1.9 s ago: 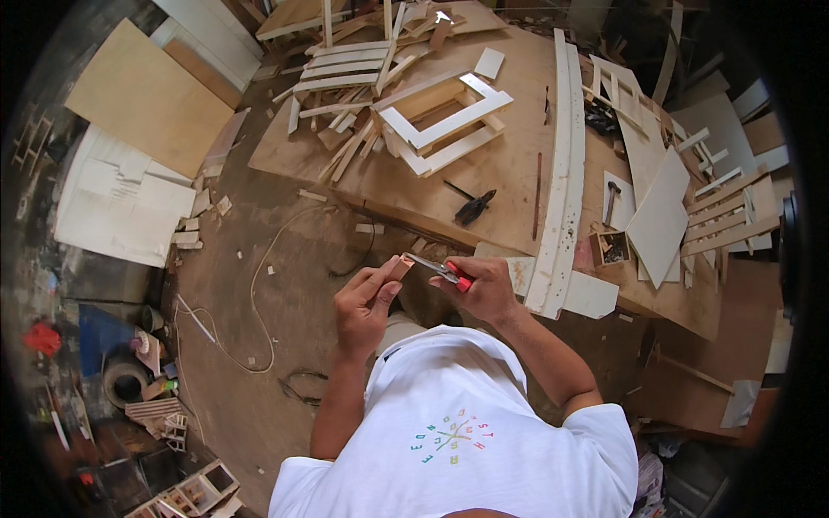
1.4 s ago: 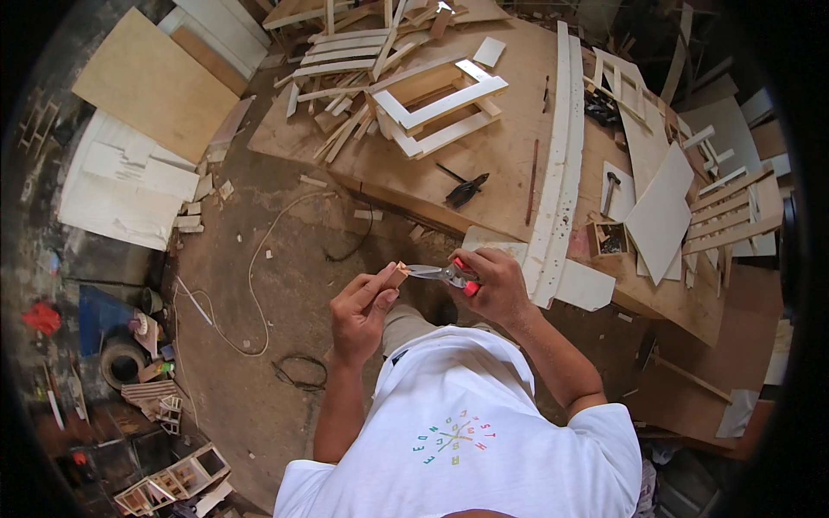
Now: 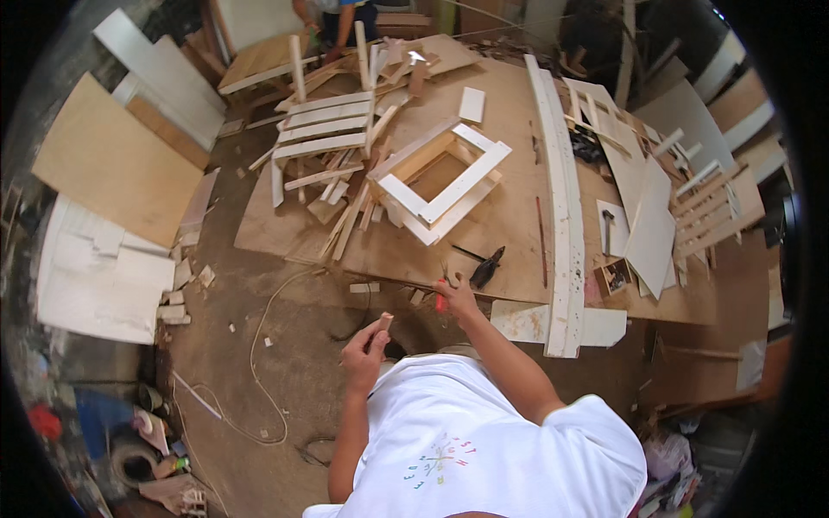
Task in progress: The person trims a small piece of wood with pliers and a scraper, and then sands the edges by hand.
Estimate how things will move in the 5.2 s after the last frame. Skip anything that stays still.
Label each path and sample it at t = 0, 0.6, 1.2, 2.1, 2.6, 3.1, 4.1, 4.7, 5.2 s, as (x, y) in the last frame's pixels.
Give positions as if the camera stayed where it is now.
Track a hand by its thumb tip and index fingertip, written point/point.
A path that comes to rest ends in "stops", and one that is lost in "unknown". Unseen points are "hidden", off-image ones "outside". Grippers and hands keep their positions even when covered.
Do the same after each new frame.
narrow wooden strip: (381, 326) (383, 309) (481, 340) (647, 394) (699, 353) (699, 296) (734, 292) (722, 322) (721, 333)
red-handled pliers: (443, 294) (445, 257) stops
wooden sanding block: hidden hidden hidden (713, 249) (713, 249) (713, 249) (744, 285) (741, 295) (739, 298)
left hand: (383, 334)/(382, 323) (383, 313)/(385, 305) (482, 342)/(483, 336) (648, 400)/(646, 394) (698, 357)/(698, 353) (701, 299)/(697, 304) (735, 292)/(733, 290) (728, 310)/(725, 307) (725, 315)/(725, 309)
right hand: (436, 282)/(449, 275) (465, 268)/(474, 262) (502, 336)/(503, 328) (653, 399)/(652, 398) (703, 358)/(701, 358) (703, 287)/(705, 285) (740, 299)/(731, 283) (733, 312)/(729, 297) (732, 315)/(725, 301)

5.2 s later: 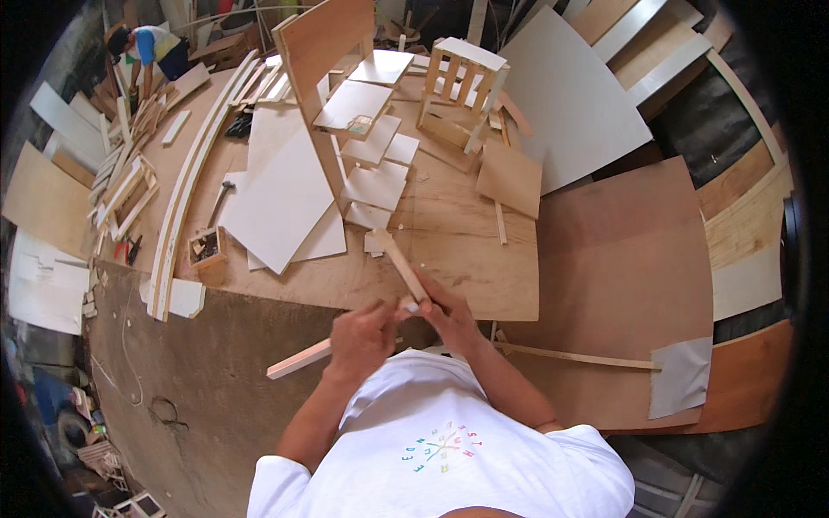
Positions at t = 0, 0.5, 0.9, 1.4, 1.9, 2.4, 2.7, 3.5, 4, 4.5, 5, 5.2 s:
narrow wooden strip: (337, 344) (334, 339) (320, 324) (321, 330) (327, 333) (331, 342) (336, 335) (344, 329) (383, 311) (433, 332) (427, 362) (439, 356)
wooden sanding block: (404, 269) (408, 268) (407, 273) (411, 279) (416, 285) (421, 293) (429, 292) (439, 292) (522, 253) (536, 270) (526, 296) (533, 285)
left hand: (385, 309)/(390, 296) (395, 304)/(394, 295) (388, 289)/(387, 277) (388, 306)/(392, 292) (398, 297)/(395, 285) (401, 310)/(398, 298) (397, 310)/(402, 296) (418, 302)/(415, 293) (442, 277)/(435, 260) (483, 292)/(479, 277) (466, 313)/(464, 310) (472, 309)/(473, 299)
right hand: (419, 312)/(413, 279) (419, 315)/(417, 278) (422, 313)/(420, 277) (423, 310)/(419, 277) (426, 313)/(425, 281) (431, 320)/(429, 288) (435, 316)/(436, 283) (444, 309)/(442, 281) (537, 263)/(513, 240) (519, 309)/(508, 256) (510, 325)/(495, 283) (517, 315)/(502, 274)

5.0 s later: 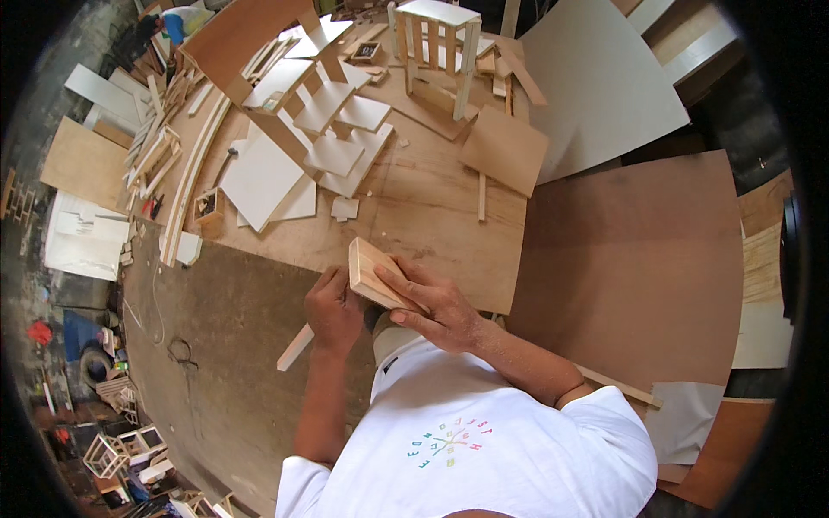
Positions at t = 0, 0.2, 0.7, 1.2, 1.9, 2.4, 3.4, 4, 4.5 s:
narrow wooden strip: (315, 326) (322, 322) (329, 302) (328, 270) (326, 283) (345, 272) (328, 272) (305, 271) (317, 262)
wooden sanding block: (383, 277) (394, 264) (414, 253) (426, 234) (412, 220) (436, 214) (391, 194) (378, 211) (412, 199)
left hand: (369, 287)/(371, 283) (373, 283)/(376, 273) (397, 266)/(399, 253) (407, 250)/(407, 237) (398, 242)/(395, 228) (411, 235)/(409, 222) (385, 241)/(388, 227) (363, 235)/(369, 225) (379, 224)/(375, 213)
right hand: (394, 309)/(385, 258) (403, 299)/(395, 249) (423, 282)/(418, 229) (424, 254)/(425, 207) (412, 224)/(413, 187) (443, 202)/(437, 181) (404, 238)/(390, 193) (389, 239)/(378, 196) (407, 192)/(407, 172)

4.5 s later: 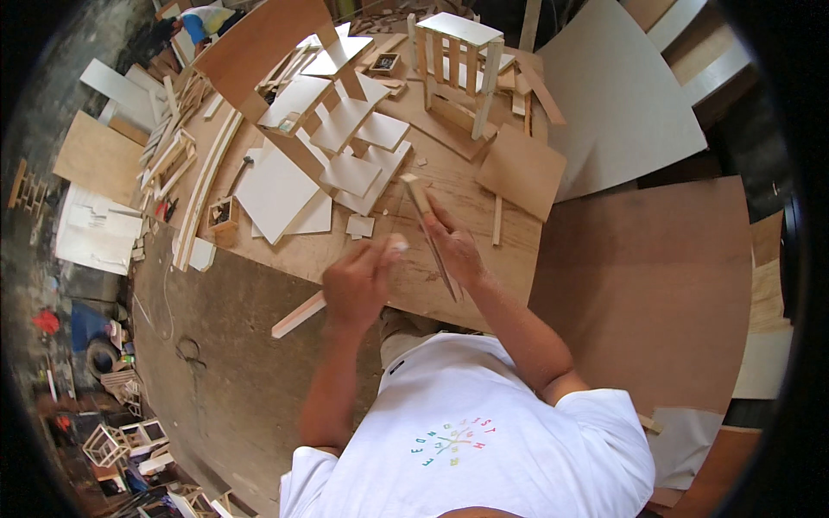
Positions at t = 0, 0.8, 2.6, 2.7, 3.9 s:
narrow wooden strip: (332, 293) (267, 332) (122, 304) (120, 300) (133, 181)
wooden sanding block: (429, 231) (441, 275) hidden hidden hidden
left hand: (395, 258)/(392, 246) (241, 324)/(227, 309) (122, 336)/(124, 335) (120, 332)/(122, 331) (122, 190)/(124, 190)
right hand: (424, 223)/(425, 200) (364, 306)/(357, 282) (121, 281)/(121, 275) (118, 278)/(118, 271) (141, 175)/(144, 173)

